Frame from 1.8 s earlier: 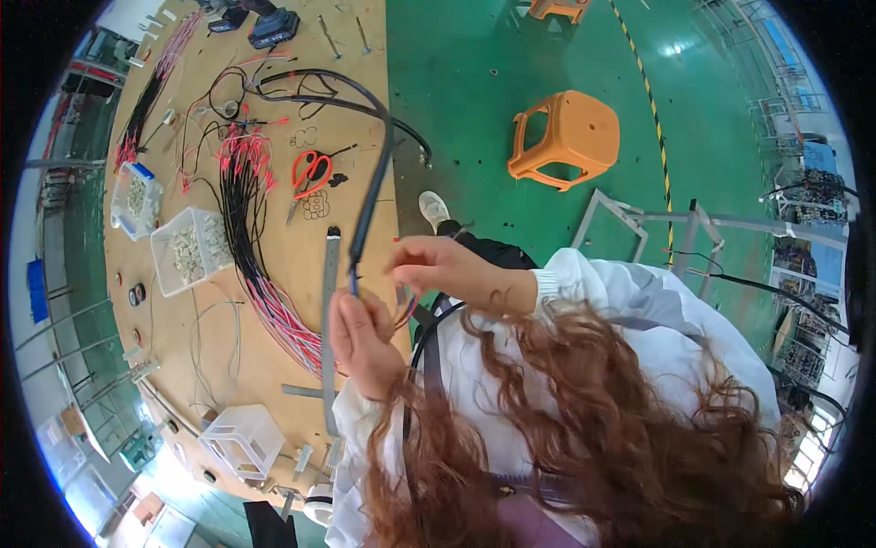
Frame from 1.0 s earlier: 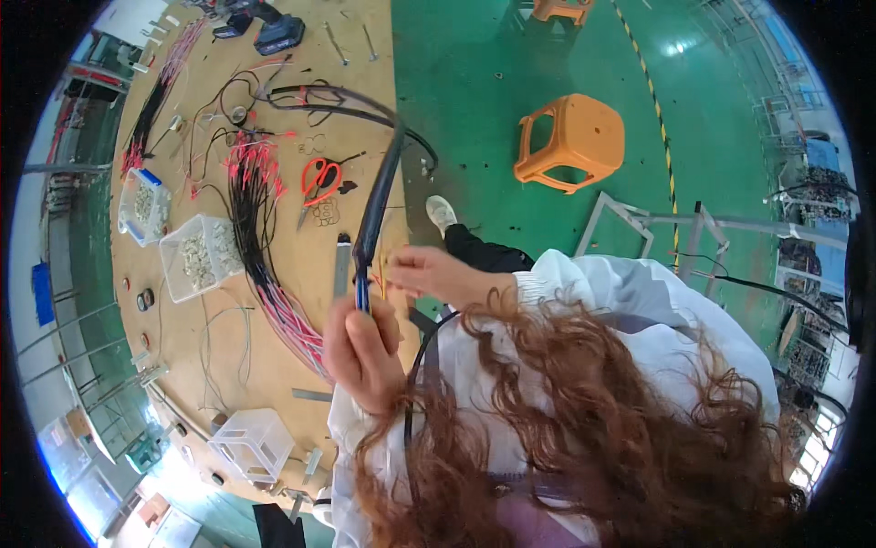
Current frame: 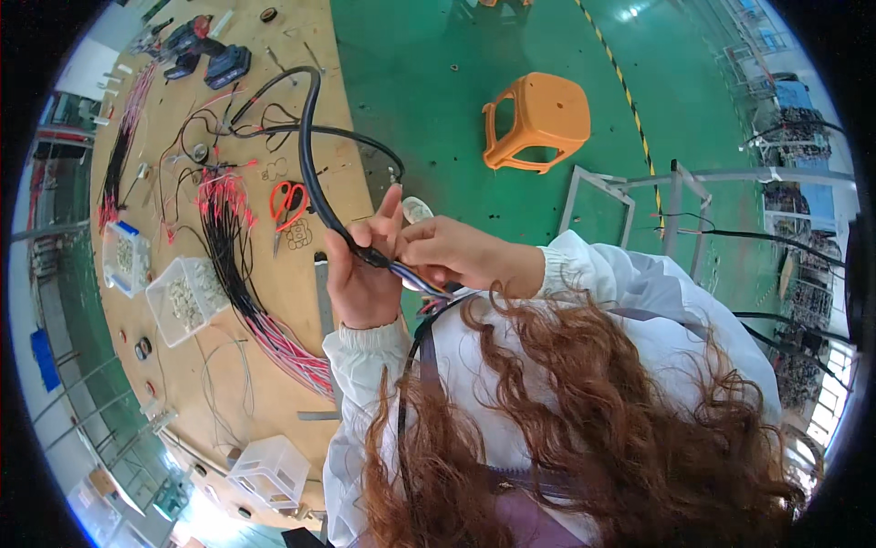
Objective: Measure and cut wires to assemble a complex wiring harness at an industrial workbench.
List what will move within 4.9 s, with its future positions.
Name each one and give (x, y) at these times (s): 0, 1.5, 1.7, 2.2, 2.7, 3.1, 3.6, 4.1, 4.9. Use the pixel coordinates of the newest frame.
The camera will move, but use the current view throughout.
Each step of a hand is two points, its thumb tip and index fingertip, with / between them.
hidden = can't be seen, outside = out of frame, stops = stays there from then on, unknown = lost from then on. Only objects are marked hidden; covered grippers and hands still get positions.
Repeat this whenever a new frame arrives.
black cable with colored wire ends: (305, 137) (363, 103) (337, 126) (185, 105) (304, 118) (349, 94) (340, 87) (319, 67) (328, 179)
left hand: (321, 235)/(363, 247) (320, 274)/(352, 273) (316, 191)/(349, 184) (227, 208)/(246, 191) (320, 275)/(349, 311) (326, 274)/(333, 307) (293, 265)/(317, 273) (298, 227)/(335, 244) (304, 305)/(332, 316)
right hand: (404, 260)/(410, 271) (357, 255)/(380, 250) (409, 272)/(400, 263) (346, 207)/(369, 214) (343, 270)/(371, 256) (380, 251)/(406, 226) (331, 234)/(335, 231) (333, 217)/(371, 181) (290, 218)/(280, 217)

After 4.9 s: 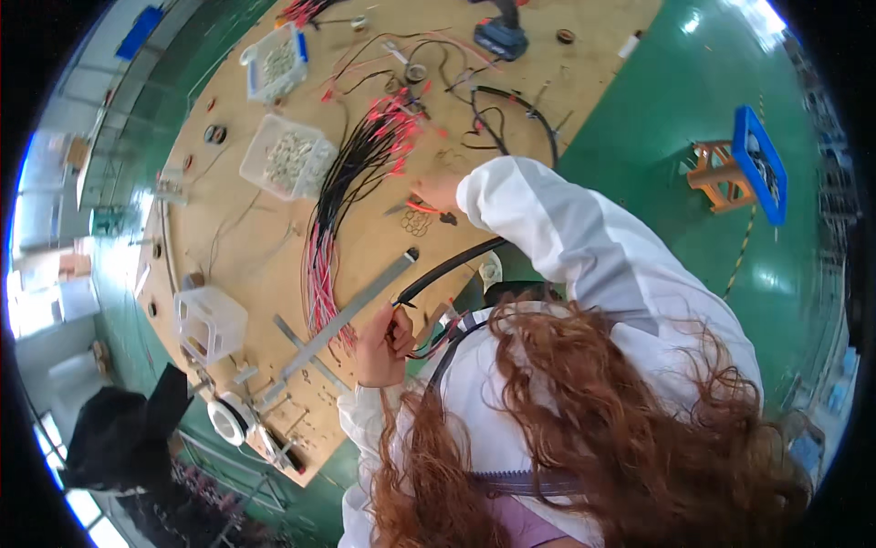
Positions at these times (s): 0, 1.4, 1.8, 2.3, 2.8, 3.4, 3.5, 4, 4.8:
black cable with colored wire ends: (479, 249) (581, 293) (590, 302) (586, 296) (567, 301) (565, 308) (564, 305) (566, 343) (464, 301)
orange-handled scissors: (422, 207) (548, 446) (548, 446) (579, 456) (529, 476) (532, 485) (525, 481) (507, 457) (518, 337)
left hand: (379, 310)/(390, 335) (515, 352)/(550, 338) (528, 374)/(560, 349) (529, 403)/(531, 389) (477, 394)/(486, 394) (487, 404)/(491, 388) (488, 402)/(487, 386) (489, 424)/(490, 398) (353, 361)/(367, 360)
right hand: (414, 203)/(407, 192) (532, 421)/(505, 436) (532, 420)/(509, 428) (568, 426)/(560, 422) (494, 457)/(483, 451) (495, 455)/(484, 457) (492, 451)/(483, 447) (469, 420)/(480, 414) (485, 311)/(489, 276)

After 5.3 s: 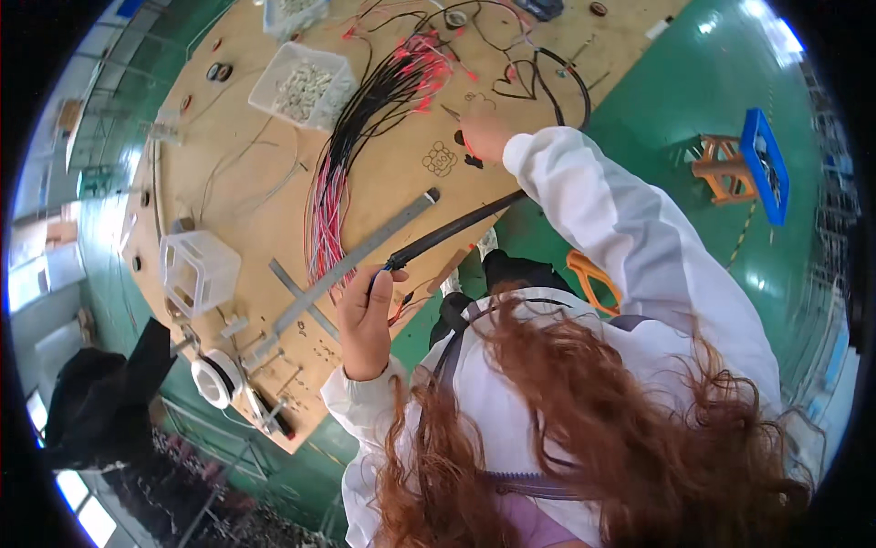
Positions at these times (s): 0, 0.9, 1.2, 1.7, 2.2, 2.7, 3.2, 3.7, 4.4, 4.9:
black cable with colored wire ends: (493, 208) (596, 121) (610, 121) (608, 137) (615, 147) (610, 153) (605, 150) (595, 167) (574, 168) (570, 162)
left hand: (384, 274)/(396, 276) (421, 276)/(430, 260) (419, 276)/(431, 246) (415, 294)/(418, 282) (430, 304)/(439, 281) (434, 303)/(439, 305) (433, 304)/(446, 276) (442, 316)/(438, 308) (356, 216)/(392, 203) (430, 189)/(459, 160)
right hand: (466, 134)/(470, 123) (466, 298)/(484, 304) (460, 273)/(490, 293) (447, 285)/(479, 303) (457, 284)/(486, 307) (468, 307)/(493, 323) (466, 289)/(484, 303) (477, 316)/(473, 318) (441, 240)/(448, 224) (453, 188)/(468, 181)

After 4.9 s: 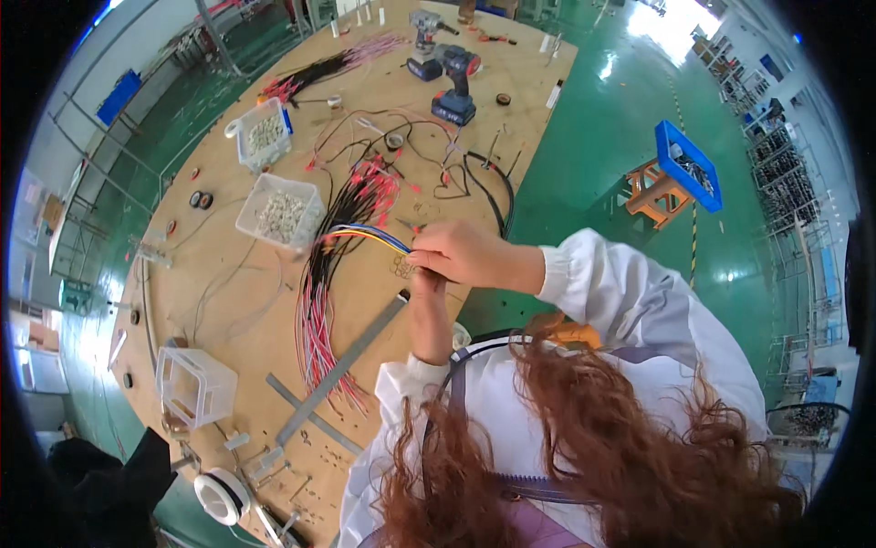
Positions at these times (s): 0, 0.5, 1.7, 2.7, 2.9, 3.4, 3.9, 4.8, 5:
black cable with colored wire ends: (501, 223) (512, 211) (530, 192) (468, 261) (471, 233) (470, 234) (488, 229) (482, 239) (484, 225)
orange-handled scissors: (416, 229) (416, 229) (416, 229) (425, 232) (459, 197) (507, 160) (522, 154) (518, 165) (520, 183)
left hand: (403, 272)/(420, 247) (466, 269)/(456, 262) (483, 239)/(474, 239) (358, 286)/(360, 278) (370, 263)/(368, 249) (439, 216)/(433, 206) (468, 227)/(465, 214) (476, 235)/(473, 233) (478, 224)/(480, 225)
right hand: (420, 265)/(430, 259) (476, 258)/(501, 278) (499, 237)/(522, 249) (429, 230)/(428, 224) (464, 201)/(463, 184) (514, 181)/(498, 172) (528, 160)/(524, 153) (527, 167)/(520, 160) (530, 197)/(520, 190)

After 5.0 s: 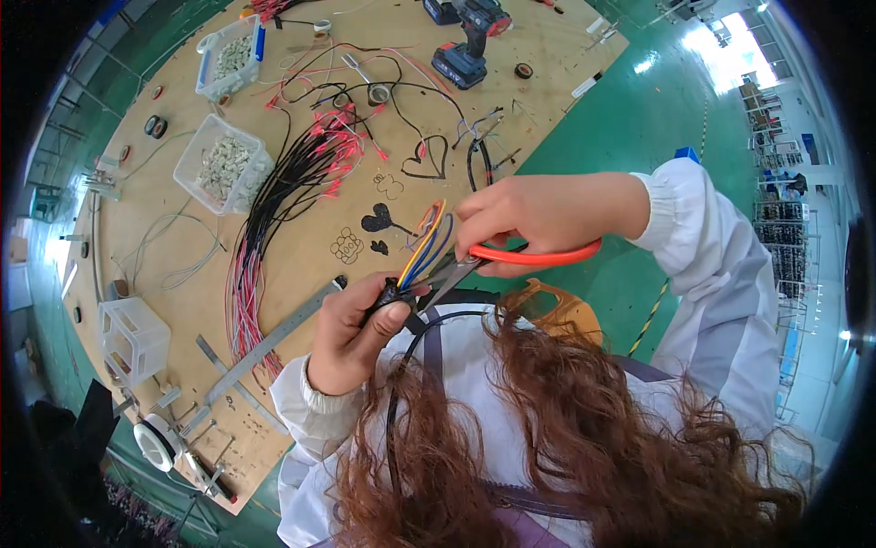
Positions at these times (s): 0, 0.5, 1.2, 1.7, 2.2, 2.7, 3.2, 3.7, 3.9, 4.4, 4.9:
black cable with colored wire ends: (418, 301) (453, 259) (440, 277) (439, 267) (452, 302) (459, 298) (421, 302) (404, 309) (405, 314) (420, 296) (406, 311)
orange-handled scissors: (486, 256) (485, 290) (469, 204) (414, 187) (426, 187) stops
left hand: (407, 305)/(415, 293) (408, 322)/(427, 316) (376, 312)/(378, 291) (392, 325)/(387, 318) (408, 322)/(404, 315) (409, 327)/(406, 308) (427, 340)/(429, 334) (396, 323)/(390, 307) (394, 327)/(387, 308) (414, 345)/(416, 337) (415, 356)/(418, 355)
right hand: (494, 274)/(485, 255) (474, 325)/(494, 334) (426, 206)/(434, 217) (431, 193)/(435, 192) (426, 302)/(418, 295) (422, 292)/(421, 291) (458, 336)/(453, 322) (408, 324)/(409, 330) (401, 303)/(409, 315) (448, 336)/(444, 320) (429, 346)/(442, 327)

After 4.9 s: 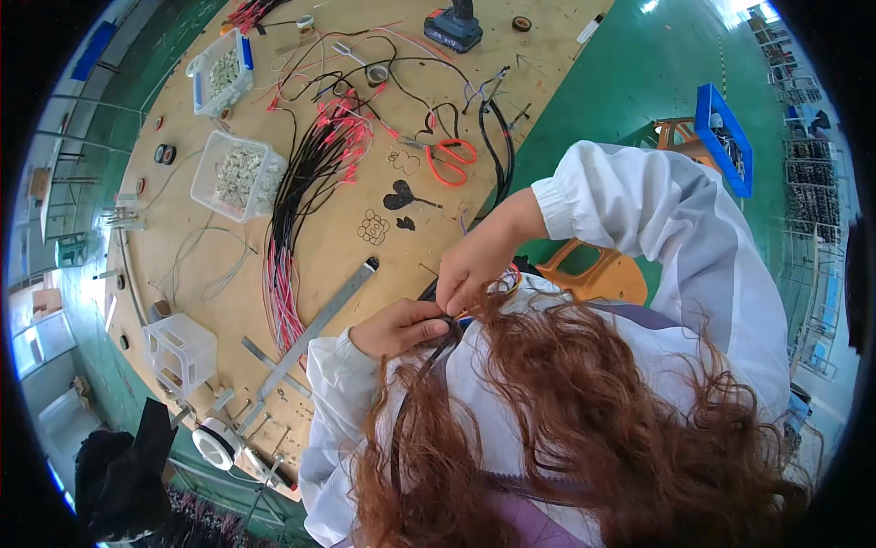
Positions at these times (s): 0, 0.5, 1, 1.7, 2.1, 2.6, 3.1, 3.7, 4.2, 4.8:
black cable with colored wire ends: (433, 286) (436, 283) (467, 237) (455, 272) (454, 296) (415, 304) (373, 294) (447, 243) (487, 200) (468, 227)
orange-handled scissors: (441, 158) (441, 158) (441, 158) (414, 182) (412, 179) (412, 170) (388, 286) (483, 266) (425, 342) (414, 354)
left hand: (446, 330)/(451, 329) (452, 317)/(457, 310) (431, 295)/(421, 285) (347, 278)/(368, 255) (322, 301)/(326, 271) (292, 328)/(307, 309) (327, 278)/(326, 258) (340, 263)/(365, 282) (353, 243)/(392, 238) (358, 264)/(366, 236)
right hand: (457, 320)/(470, 299) (474, 304)/(471, 290) (431, 183)/(435, 179) (430, 178)/(431, 162) (422, 183)/(424, 157) (422, 174)/(420, 153) (386, 295)/(389, 268) (449, 268)/(463, 232) (434, 354)/(394, 323) (414, 350)/(397, 348)

